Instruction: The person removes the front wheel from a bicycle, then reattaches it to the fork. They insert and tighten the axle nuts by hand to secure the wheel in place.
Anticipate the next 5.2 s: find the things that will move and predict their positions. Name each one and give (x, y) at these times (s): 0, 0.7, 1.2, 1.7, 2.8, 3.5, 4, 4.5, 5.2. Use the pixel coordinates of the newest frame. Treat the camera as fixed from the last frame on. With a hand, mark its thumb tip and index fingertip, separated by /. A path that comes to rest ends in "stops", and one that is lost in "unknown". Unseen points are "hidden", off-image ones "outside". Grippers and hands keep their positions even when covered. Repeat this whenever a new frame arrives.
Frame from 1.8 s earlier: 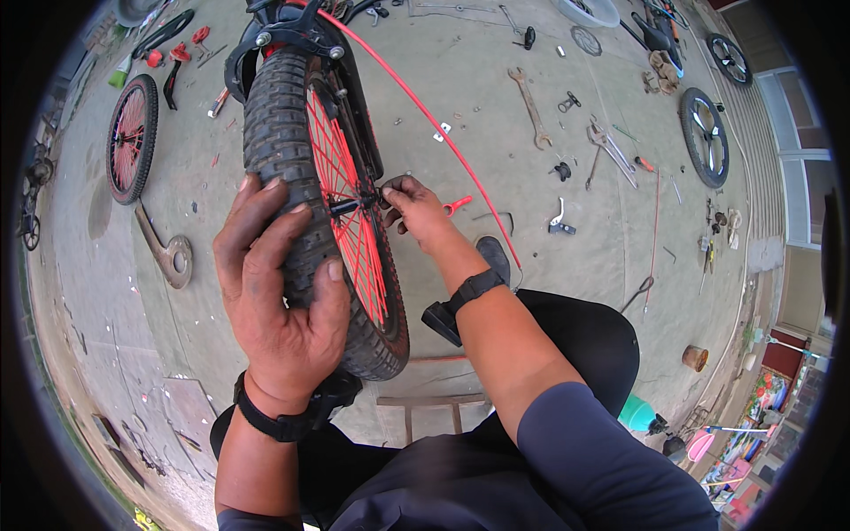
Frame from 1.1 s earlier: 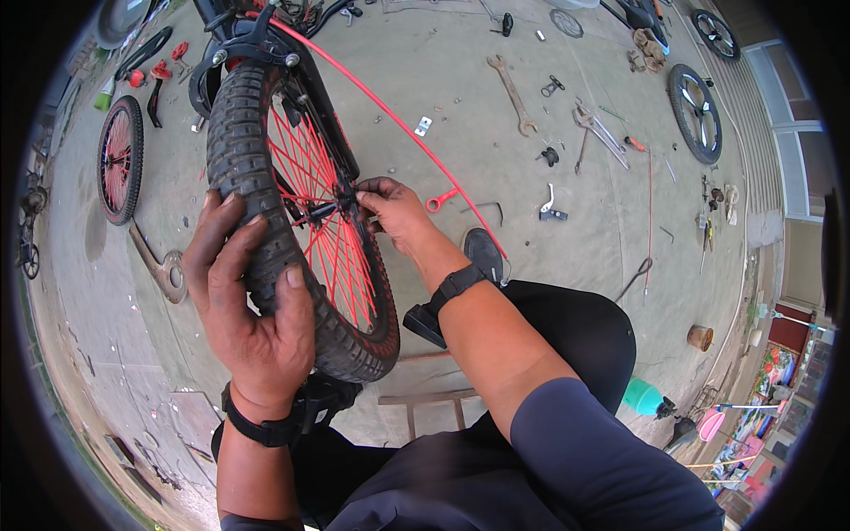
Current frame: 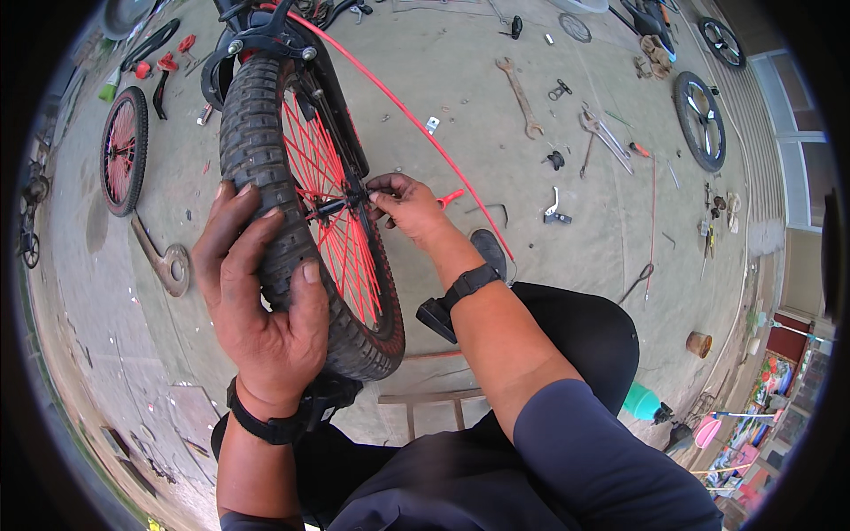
right hand: (371, 193)/(368, 190) (369, 190)/(375, 194) (372, 184)/(377, 196) (368, 186)/(372, 195) (369, 184)/(373, 191) (369, 182)/(373, 192) (372, 180)/(374, 191) (370, 182)/(371, 197) (397, 174)/(389, 194)

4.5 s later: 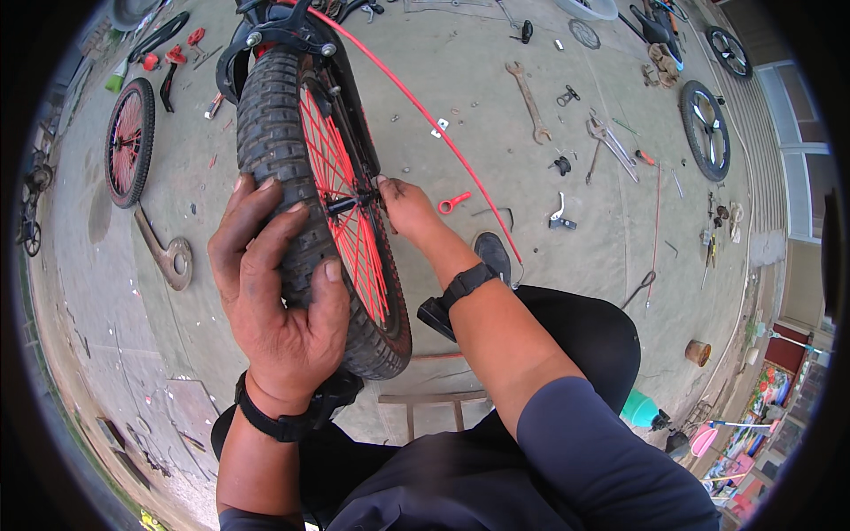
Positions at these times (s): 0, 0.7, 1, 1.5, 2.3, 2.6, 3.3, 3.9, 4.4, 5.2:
bicycle front wheel with red spokes: (323, 212) (319, 213) (302, 218) (368, 195) (363, 198) (345, 208) stops
left hand: (324, 256)/(300, 209) (324, 257)/(300, 205) (326, 257)/(303, 211) (182, 237)/(179, 194) (179, 249)/(182, 217) (177, 246)/(180, 214) (189, 284)/(194, 241) (161, 337)/(158, 284) (149, 416)/(140, 373) (262, 472)/(245, 433)
right hand: (379, 181)/(379, 196) (406, 175)/(398, 195) (387, 192)/(382, 187) (398, 188)/(394, 182) (396, 193)/(396, 184) (398, 187)/(398, 191) (664, 244)/(648, 227) (561, 397)/(557, 395) (557, 388)/(549, 390) (567, 418)/(558, 394)

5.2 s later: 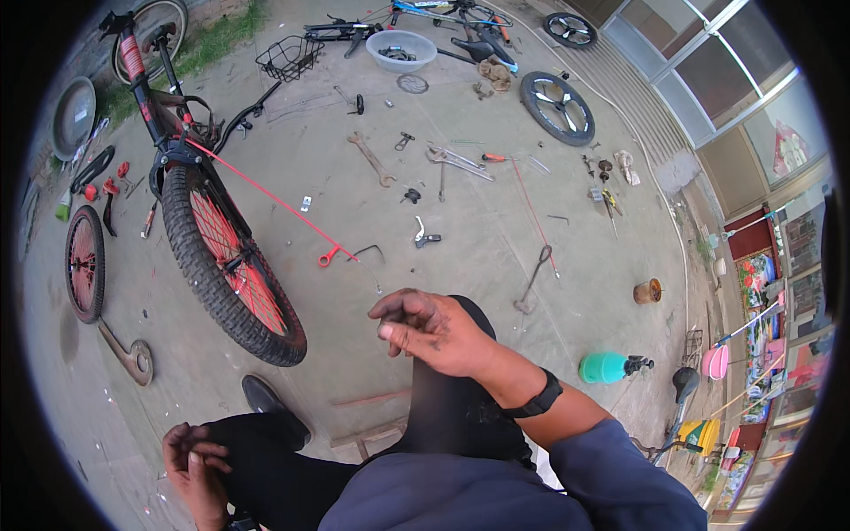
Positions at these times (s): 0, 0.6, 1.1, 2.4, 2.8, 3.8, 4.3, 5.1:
left hand: (192, 447)/(182, 423) (184, 420)/(187, 417) (256, 377)/(251, 368) (562, 65)/(541, 71) (569, 62)/(547, 67) (640, 100)/(624, 101) (627, 93)/(614, 96) (652, 149)/(643, 153)
right hand: (384, 329)/(374, 317) (357, 317)/(356, 320) (514, 350)/(505, 359) (695, 203)/(688, 212) (689, 183)/(683, 194) (695, 176)/(690, 183) (680, 137)/(678, 145) (673, 152)/(672, 157)

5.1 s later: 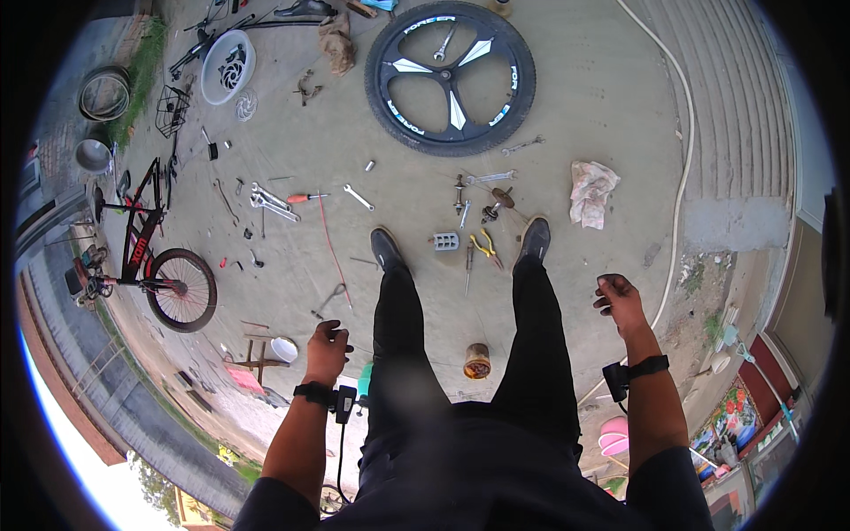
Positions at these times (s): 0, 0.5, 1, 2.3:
shiny silver combination wrench: (359, 196) (359, 196) (357, 198) (405, 204)
left hand: (344, 332)/(339, 323) (365, 233)/(362, 233) (372, 207)/(363, 210) (414, 214)/(413, 217)
right hand: (601, 280)/(599, 282) (544, 223)/(545, 224) (539, 189)/(541, 192) (528, 166)/(530, 159)

